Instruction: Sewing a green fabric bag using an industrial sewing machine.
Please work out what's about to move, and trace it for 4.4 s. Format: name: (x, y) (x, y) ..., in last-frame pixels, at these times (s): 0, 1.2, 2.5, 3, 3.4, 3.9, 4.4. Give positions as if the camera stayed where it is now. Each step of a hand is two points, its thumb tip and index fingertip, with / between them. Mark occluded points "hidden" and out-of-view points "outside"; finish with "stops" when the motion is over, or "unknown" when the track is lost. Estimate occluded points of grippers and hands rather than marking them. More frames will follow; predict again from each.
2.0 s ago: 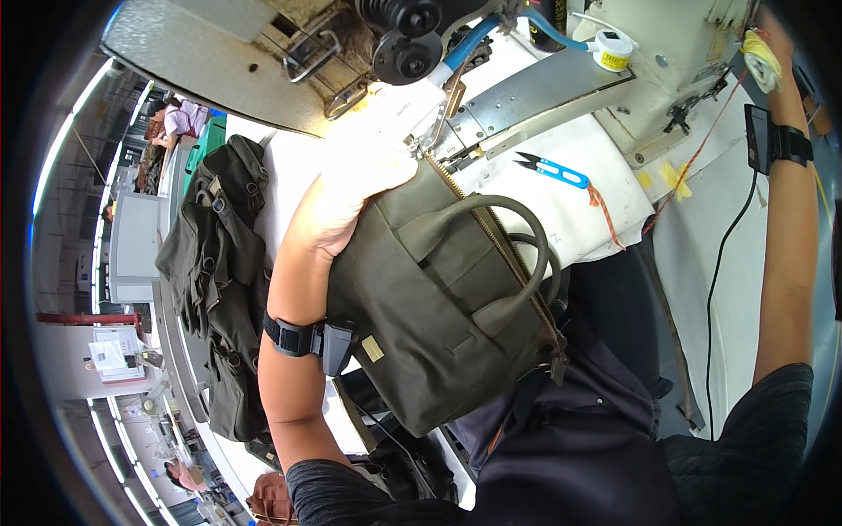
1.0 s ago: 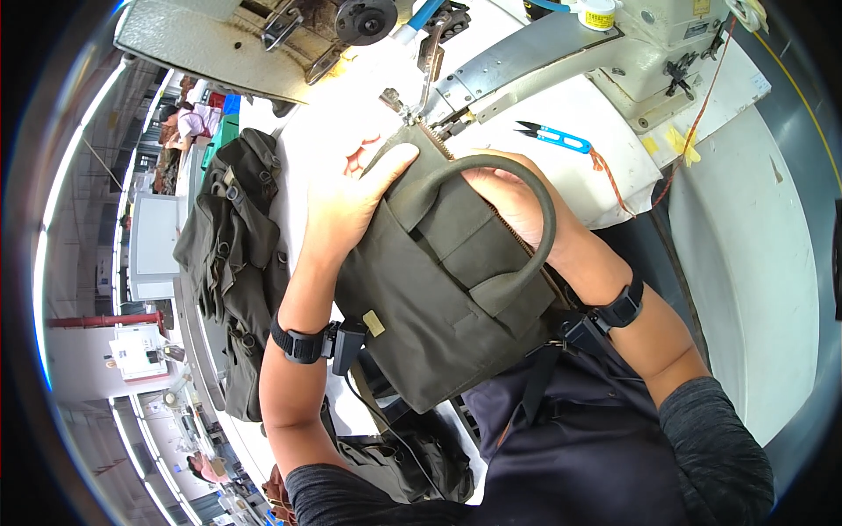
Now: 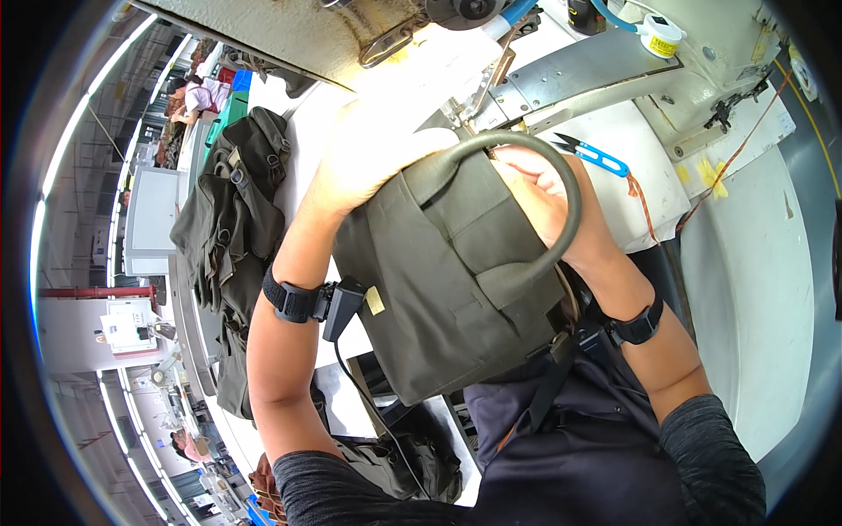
olive green zippered bag with handles: (447, 270) (487, 294) (438, 260) (460, 276) (454, 253) (432, 223) (417, 209)
left hand: (435, 149)/(437, 108) (437, 265)/(423, 233) (539, 298)/(561, 265) (362, 295)/(346, 277) (525, 294)/(492, 227) (510, 256)/(478, 195) (484, 211)/(463, 162)
right hand: (495, 175)/(482, 165) (556, 300)/(569, 310) (532, 295)/(532, 317) (542, 296)/(515, 286) (547, 303)/(519, 313) (538, 272)/(514, 285) (520, 229)/(490, 221)

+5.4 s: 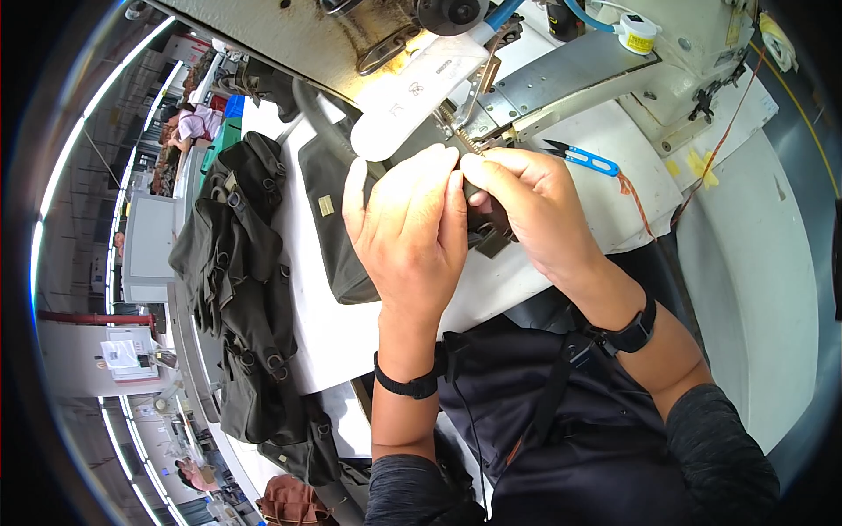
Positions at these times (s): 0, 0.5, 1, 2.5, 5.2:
olive green zippered bag with handles: (382, 197) (384, 195) (374, 181) (369, 179) (377, 176)
left hand: (454, 183)/(449, 155) (465, 196)/(449, 159) (446, 175)/(448, 164) (440, 149)/(437, 138) (435, 149)/(437, 141)
right hand: (472, 164)/(460, 184) (480, 157)/(485, 185) (474, 152)/(463, 177) unknown

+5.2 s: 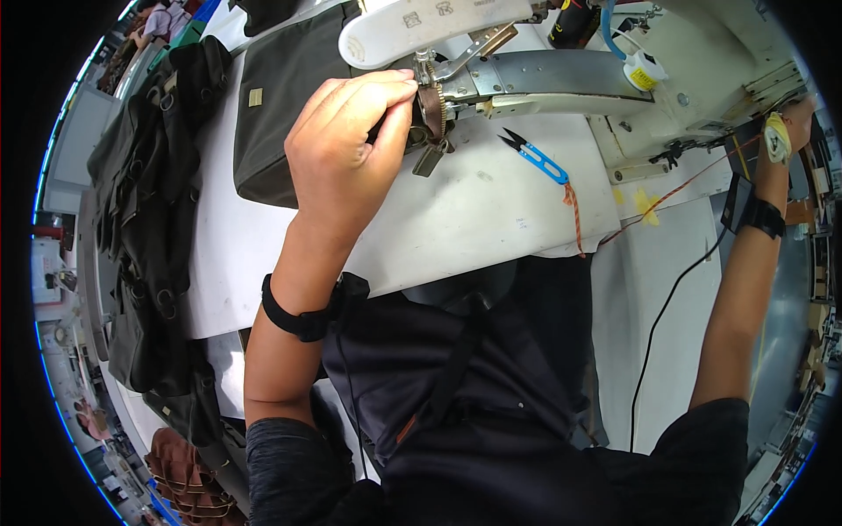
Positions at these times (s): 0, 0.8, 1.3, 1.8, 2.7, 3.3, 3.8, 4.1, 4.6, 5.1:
olive green zippered bag with handles: (329, 105) (334, 109) (338, 127) (344, 222) (401, 249) (404, 250) (403, 232) (419, 232) (418, 221) (414, 206)
left hand: (401, 97)/(407, 89) (379, 92)/(388, 69) (415, 85)/(421, 57) (400, 110)/(404, 102) (407, 98)/(397, 78) (377, 132)/(373, 77) (406, 118)/(393, 81) (416, 120)/(404, 76) (420, 118)/(412, 62) (414, 118)/(381, 112)

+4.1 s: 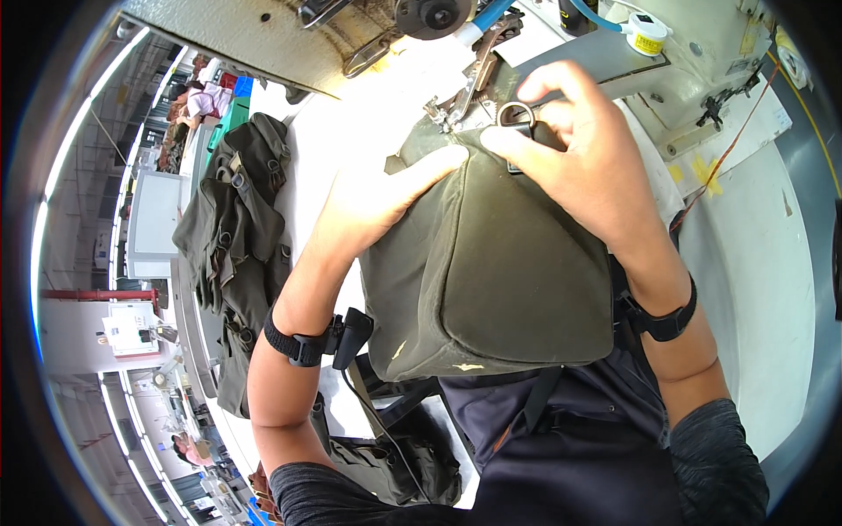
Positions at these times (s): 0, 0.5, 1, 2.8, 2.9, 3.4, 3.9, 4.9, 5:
olive green zippered bag with handles: (480, 256) (478, 247) (471, 234) (381, 198) (380, 199) (385, 194) (391, 196) (389, 201) (385, 204)
left hand: (453, 158)/(432, 119) (455, 155)/(434, 104) (450, 156)/(423, 157) (447, 226)/(444, 165) (458, 217)/(444, 163) (462, 190)/(446, 138) (430, 121)/(414, 139) (445, 194)/(447, 155) (445, 193)/(448, 157)
right hand: (503, 142)/(525, 124) (484, 125)/(489, 116) (491, 108)/(497, 109) (464, 214)/(474, 204) (476, 213)/(477, 200) (479, 218)/(477, 210) (481, 218)/(481, 189) (490, 216)/(487, 215) (487, 212)/(487, 209)

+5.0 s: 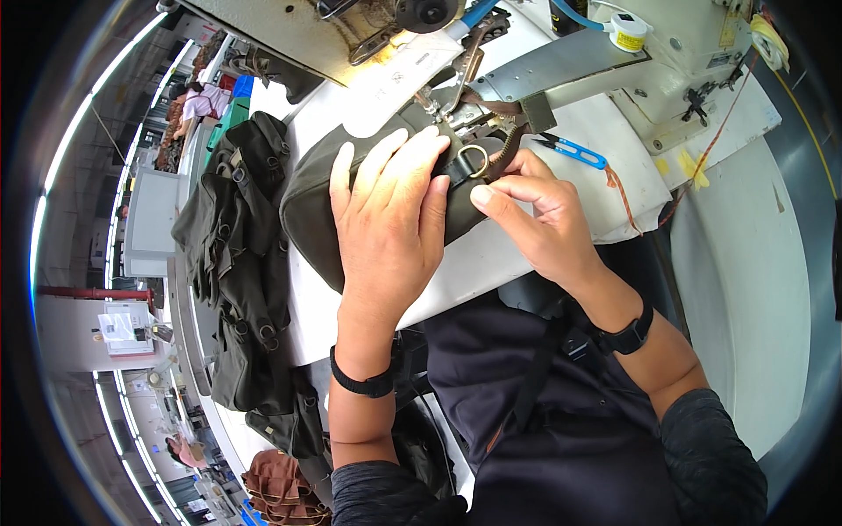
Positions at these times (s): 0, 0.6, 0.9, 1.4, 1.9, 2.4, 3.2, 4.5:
olive green zippered bag with handles: (382, 191) (390, 178) (388, 174) (374, 184) (388, 180) (384, 180) (377, 179) (384, 171)
left hand: (438, 182)/(441, 148) (438, 176)/(440, 142) (439, 160)/(433, 140) (461, 147)/(443, 121) (443, 163)/(424, 142) (443, 170)/(432, 156) (434, 171)/(426, 156) (436, 154)/(423, 140)
right hand: (477, 198)/(477, 197) (477, 193)/(476, 191) (473, 182)/(472, 181) (476, 198)/(481, 185) (508, 165)/(496, 129) (487, 190)/(497, 176) (461, 157)/(444, 148) (472, 155)/(461, 157)

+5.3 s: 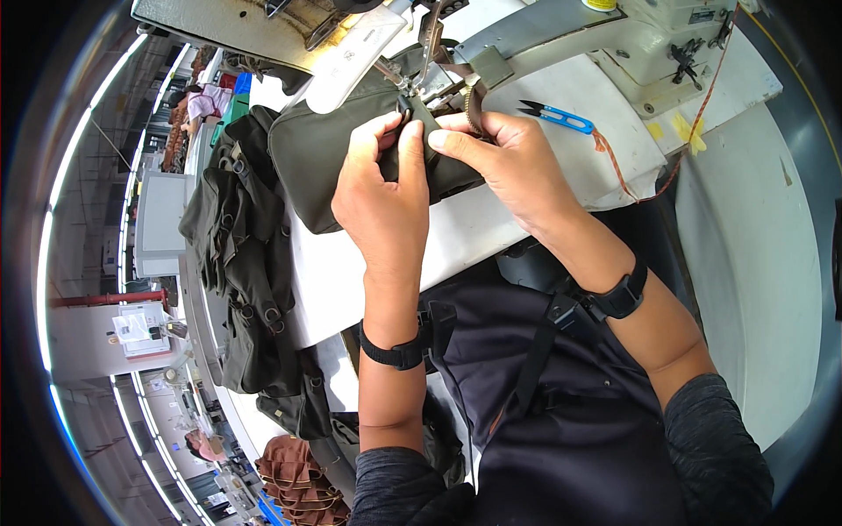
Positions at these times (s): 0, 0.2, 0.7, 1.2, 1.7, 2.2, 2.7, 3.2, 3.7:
olive green zippered bag with handles: (368, 151) (367, 144) (372, 142) (370, 131) (367, 122) (370, 123) (362, 113) (360, 104) (351, 112)
left hand: (412, 131)/(396, 122) (411, 123)/(401, 130) (411, 122)/(407, 131) (403, 109)/(401, 114) (437, 177)/(428, 126) (420, 168)/(427, 121) (413, 153)/(418, 107) (406, 155)/(419, 110) (422, 151)/(420, 108)
right hand: (438, 141)/(433, 129) (440, 142)/(435, 130) (445, 130)/(440, 127) (437, 121)/(433, 116) (447, 135)/(437, 122) (451, 116)/(439, 122) (448, 96)/(458, 123) (443, 68)/(429, 75) (460, 103)/(441, 90)

